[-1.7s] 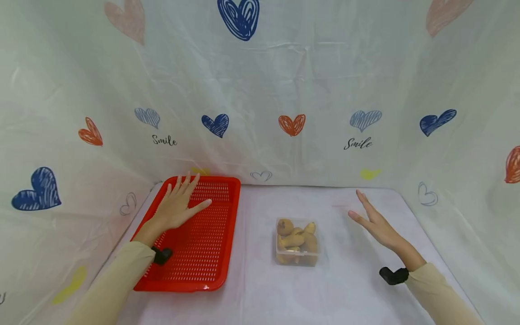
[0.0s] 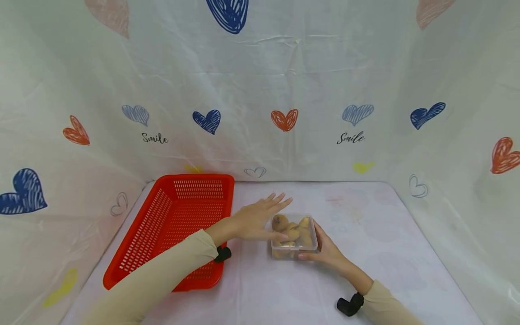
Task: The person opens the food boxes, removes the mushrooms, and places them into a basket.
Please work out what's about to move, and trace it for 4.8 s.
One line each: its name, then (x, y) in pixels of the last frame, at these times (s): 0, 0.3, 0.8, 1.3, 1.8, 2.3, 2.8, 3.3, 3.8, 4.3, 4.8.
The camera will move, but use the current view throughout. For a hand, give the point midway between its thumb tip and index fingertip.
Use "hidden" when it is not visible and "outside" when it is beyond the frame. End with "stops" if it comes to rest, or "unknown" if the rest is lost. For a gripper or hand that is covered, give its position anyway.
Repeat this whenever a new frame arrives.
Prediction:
clear hinged food box lid: (295, 231) (295, 231) (294, 231) (293, 231) (293, 232) (294, 232) (293, 232) (293, 227) (293, 211) (292, 201) (291, 196)
left hand: (289, 219) (296, 234) (300, 242) (300, 242) (302, 245) (303, 246) (303, 245) (301, 237) (301, 216) (294, 196) (288, 187)

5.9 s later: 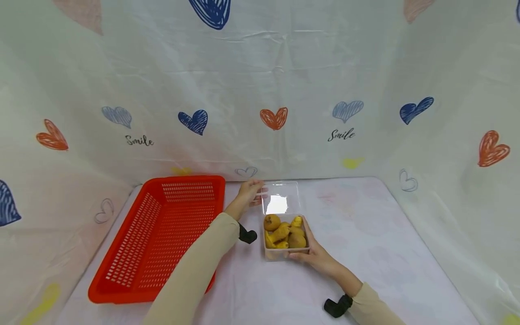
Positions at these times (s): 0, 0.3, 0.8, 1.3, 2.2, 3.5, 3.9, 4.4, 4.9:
left hand: (261, 183) (260, 186) (260, 194) (260, 189) (266, 182) (285, 233) stops

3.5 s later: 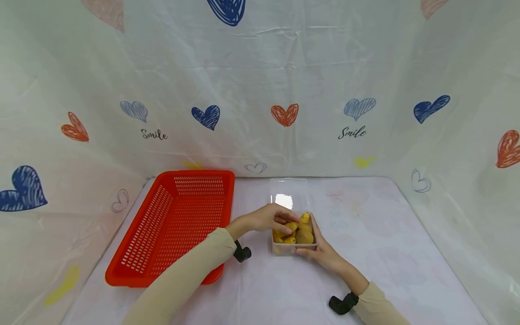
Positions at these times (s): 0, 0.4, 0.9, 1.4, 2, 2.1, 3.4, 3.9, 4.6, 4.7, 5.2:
yellow mushroom with brown cap: (288, 228) (288, 229) (289, 229) (289, 229) (288, 227) (288, 228) (288, 227) (288, 226) (287, 220) (285, 218) (262, 199)
left hand: (293, 229) (294, 232) (294, 231) (295, 231) (294, 228) (294, 228) (294, 227) (294, 225) (295, 213) (294, 211) (270, 188)

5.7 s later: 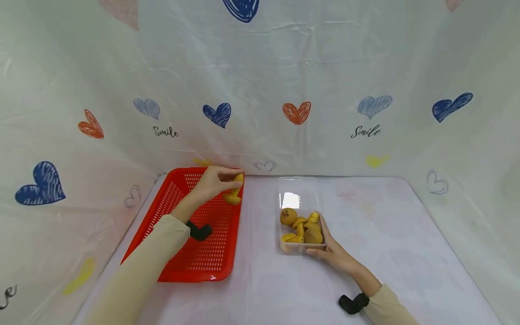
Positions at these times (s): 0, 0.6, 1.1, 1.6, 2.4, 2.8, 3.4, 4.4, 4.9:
yellow mushroom with brown cap: (235, 190) (217, 206) (228, 209) stops
left hand: (239, 179) (219, 195) (219, 190) (242, 181) (281, 196) (291, 210) (292, 218) stops

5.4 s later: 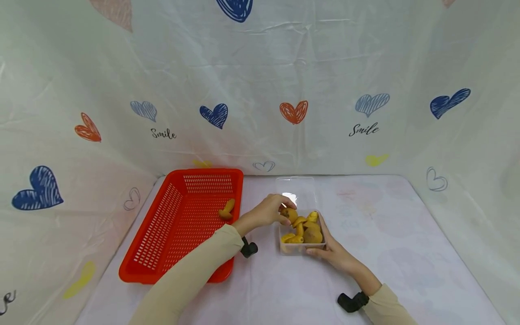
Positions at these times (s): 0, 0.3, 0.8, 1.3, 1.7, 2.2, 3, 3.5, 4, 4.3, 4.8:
yellow mushroom with dark-spotted cap: (289, 214) (288, 211) (280, 202) (252, 186) (231, 184) (219, 188) (210, 199) (211, 200) (214, 209) stops
left hand: (292, 218) (291, 215) (281, 202) (248, 185) (223, 182) (210, 187) (204, 198) (202, 200) (205, 190) (218, 183) (250, 181)

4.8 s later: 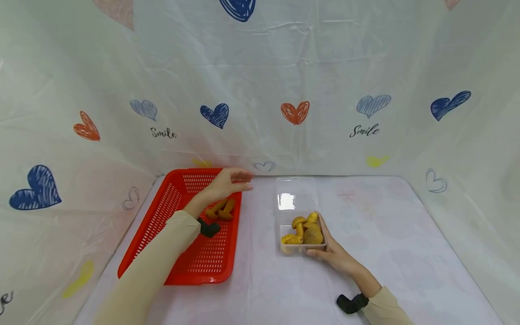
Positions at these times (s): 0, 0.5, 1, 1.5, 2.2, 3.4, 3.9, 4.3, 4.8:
long-stemmed yellow mushroom: (298, 226) (298, 226) (298, 226) (298, 226) (300, 226) (298, 225) (295, 215) (290, 206) (270, 193)
left hand: (250, 181) (279, 194) (295, 213) (300, 220) (302, 227) (297, 224) (292, 209) (285, 200) (263, 187)

